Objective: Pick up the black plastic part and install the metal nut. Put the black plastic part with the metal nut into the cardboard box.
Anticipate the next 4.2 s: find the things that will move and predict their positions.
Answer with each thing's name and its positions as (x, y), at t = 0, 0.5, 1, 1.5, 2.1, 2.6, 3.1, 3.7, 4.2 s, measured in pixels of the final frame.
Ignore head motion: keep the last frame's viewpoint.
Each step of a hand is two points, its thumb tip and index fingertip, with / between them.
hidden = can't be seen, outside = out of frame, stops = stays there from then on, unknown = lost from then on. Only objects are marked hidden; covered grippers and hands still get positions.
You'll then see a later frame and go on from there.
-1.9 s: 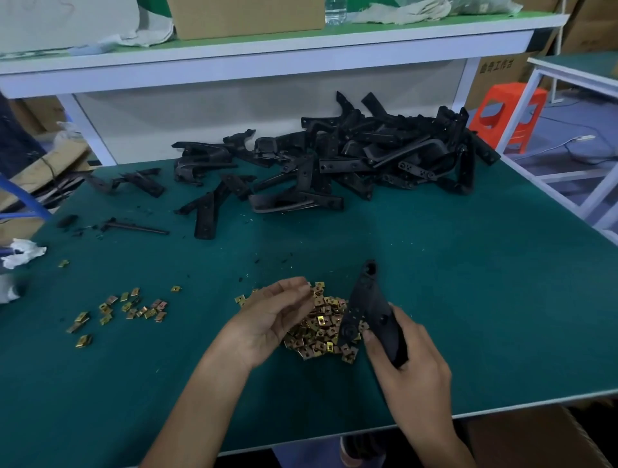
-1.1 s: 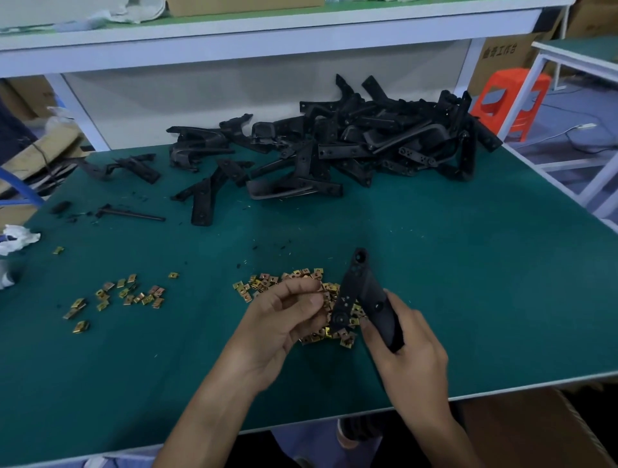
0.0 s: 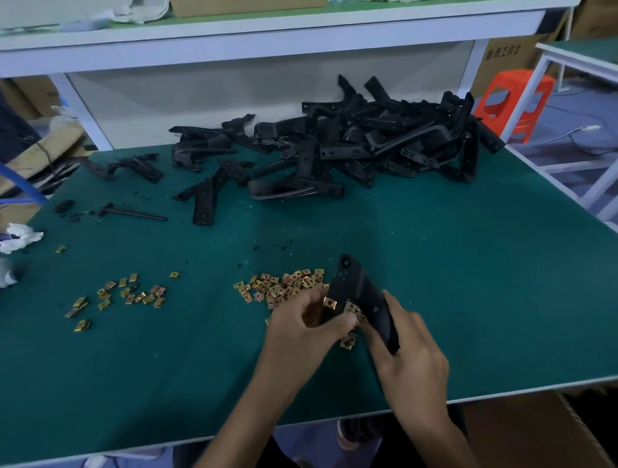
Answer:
black plastic part: (365, 297) (379, 292) (381, 289) (373, 291) (373, 293) (383, 291) (513, 385) hidden hidden
brass clip nut: (330, 303) (339, 296) (347, 290) (340, 296) (340, 298) hidden hidden hidden hidden
brass clip nut: hidden hidden hidden (331, 254) (348, 260) (362, 264) (478, 337) hidden hidden
left hand: (352, 314)/(347, 299) (341, 274)/(330, 310) (318, 268)/(320, 273) (325, 256)/(332, 250) (345, 263)/(348, 261) (367, 287)/(361, 254) (490, 362)/(501, 332) (448, 351)/(464, 346) (292, 207)/(295, 216)
right hand: (362, 329)/(381, 296) (371, 325)/(396, 291) (372, 323)/(396, 290) (369, 324)/(390, 291) (369, 326)/(392, 292) (372, 322)/(397, 290) (483, 449)/(484, 439) (555, 413)/(553, 400) (385, 323)/(382, 310)

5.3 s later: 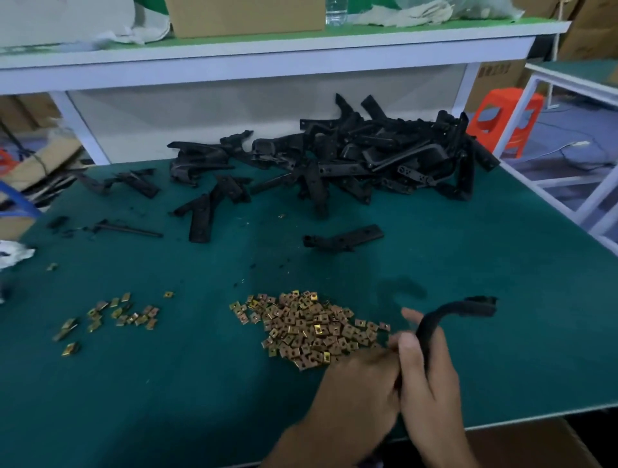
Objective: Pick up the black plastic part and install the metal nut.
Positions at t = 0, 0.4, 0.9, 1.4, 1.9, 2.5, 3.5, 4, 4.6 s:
black plastic part: (432, 323) (371, 321) (352, 332) (340, 338) (338, 340) (342, 336) (331, 342) (333, 344) (339, 346)
brass clip nut: hidden hidden hidden (313, 302) (312, 312) (321, 310) (307, 323) hidden hidden
brass clip nut: hidden hidden hidden hidden hidden hidden (321, 286) (331, 307) (333, 317)
left hand: (403, 372)/(400, 367) (315, 291)/(313, 287) (311, 282)/(321, 277) (304, 301)/(320, 295) (315, 326)/(319, 302) (295, 286)/(300, 280) (314, 284)/(325, 281) (327, 305)/(334, 301) (338, 327)/(337, 305)
right hand: (409, 337)/(402, 307) (372, 347)/(379, 323) (343, 364)/(366, 337) (338, 364)/(354, 337) (338, 368)/(353, 338) (341, 363)/(354, 335) (336, 370)/(350, 339) stops

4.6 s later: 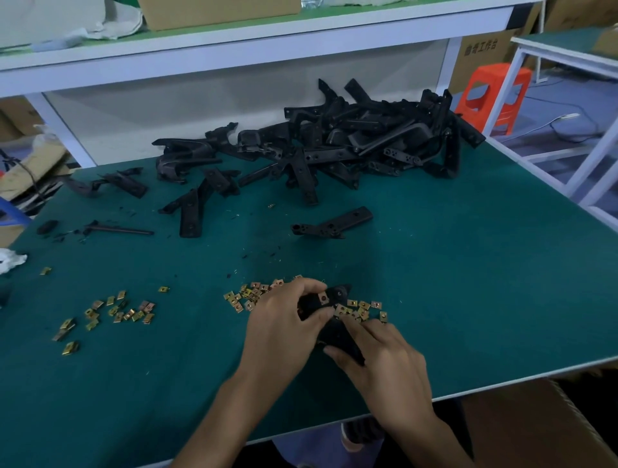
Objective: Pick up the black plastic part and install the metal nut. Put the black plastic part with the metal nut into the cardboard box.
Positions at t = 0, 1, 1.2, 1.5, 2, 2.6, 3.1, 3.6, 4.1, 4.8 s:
black plastic part: (333, 328) outside outside hidden hidden hidden hidden hidden hidden hidden
black plastic part: (334, 225) (334, 225) (334, 225) (334, 225) (333, 226) (333, 281) (386, 288) stops
brass clip nut: (323, 298) outside outside hidden hidden hidden hidden hidden hidden hidden
left hand: (329, 308)/(326, 287) (556, 455)/(576, 415) (482, 409)/(504, 357) (357, 287)/(354, 266) (314, 218)/(313, 249) (284, 258)/(302, 265) (344, 279)/(354, 292) (331, 295)/(328, 278) (327, 296)/(323, 293) (302, 277)/(307, 280)
right hand: (329, 349)/(344, 320) outside outside (564, 371)/(608, 344) (398, 310)/(399, 294) (368, 341)/(404, 276) (380, 322)/(400, 280) (380, 325)/(395, 285) stops

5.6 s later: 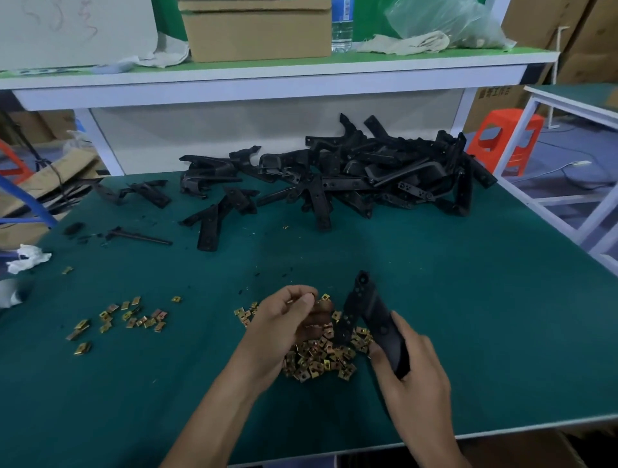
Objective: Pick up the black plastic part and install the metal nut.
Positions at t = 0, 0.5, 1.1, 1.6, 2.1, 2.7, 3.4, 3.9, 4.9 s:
black plastic part: (379, 317) (377, 319) (372, 319) (378, 319) (385, 314) (382, 316) (378, 319) (374, 320) (398, 317)
brass clip nut: (315, 298) (335, 313) (330, 319) (338, 322) (348, 315) (342, 319) (339, 321) hidden hidden
brass clip nut: hidden hidden hidden hidden hidden hidden (340, 288) (336, 290) (373, 287)
left hand: (309, 297)/(319, 298) (328, 313)/(333, 315) (352, 332)/(331, 318) (346, 323)/(340, 319) (321, 291)/(322, 289) (323, 282)/(329, 277) (335, 289)/(338, 282) (363, 304)/(339, 268) (393, 321)/(372, 277)
right hand: (372, 353)/(390, 315) (371, 354)/(389, 315) (370, 357)/(389, 315) (373, 353)/(393, 315) (377, 349)/(398, 312) (374, 352)/(394, 316) (372, 353)/(390, 316) (369, 355)/(387, 316) (388, 347)/(412, 315)

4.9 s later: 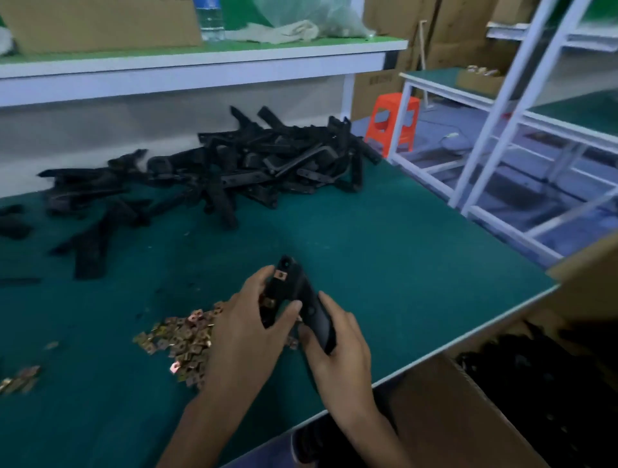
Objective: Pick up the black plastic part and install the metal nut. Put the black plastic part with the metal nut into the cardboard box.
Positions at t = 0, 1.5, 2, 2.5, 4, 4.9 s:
black plastic part: (89, 249) (89, 249) (92, 247) (241, 276) (252, 317) (241, 331)
left hand: (299, 303)/(275, 266) (141, 331)/(143, 318) (103, 277)/(101, 281) (239, 333)/(246, 325) (175, 318)/(162, 308) (150, 321)/(164, 309)
right hand: (302, 328)/(319, 292) (310, 326)/(306, 313) (321, 340)/(316, 324) (273, 323)/(279, 299) (263, 356)/(268, 331) (256, 367)/(266, 336)

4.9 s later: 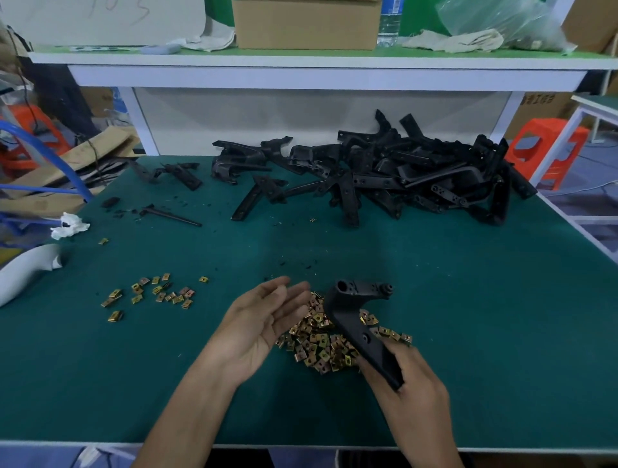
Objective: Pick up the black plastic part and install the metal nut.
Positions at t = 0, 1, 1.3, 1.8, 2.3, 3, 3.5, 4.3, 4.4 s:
black plastic part: (356, 329) (341, 336) (339, 339) (333, 346) (326, 353) (341, 345) (345, 342) (339, 347) (338, 347)
brass clip nut: hidden (308, 283) (307, 294) (306, 304) (296, 320) (317, 314) (321, 310) (315, 314) (314, 314)
left hand: (283, 289)/(290, 282) (307, 285)/(312, 279) (302, 296)/(313, 285) (302, 304)/(308, 293) (292, 319)/(305, 307) (332, 283)/(334, 283) (319, 294)/(314, 298) (323, 287)/(329, 286) (326, 290)/(328, 288)
right hand: (361, 369)/(371, 342) (350, 373)/(361, 349) (340, 381)/(359, 348) (346, 375)/(362, 354) (342, 380)/(358, 362) (347, 374)/(364, 355) (351, 369)/(367, 355) (348, 374)/(362, 358) (345, 375)/(362, 357)

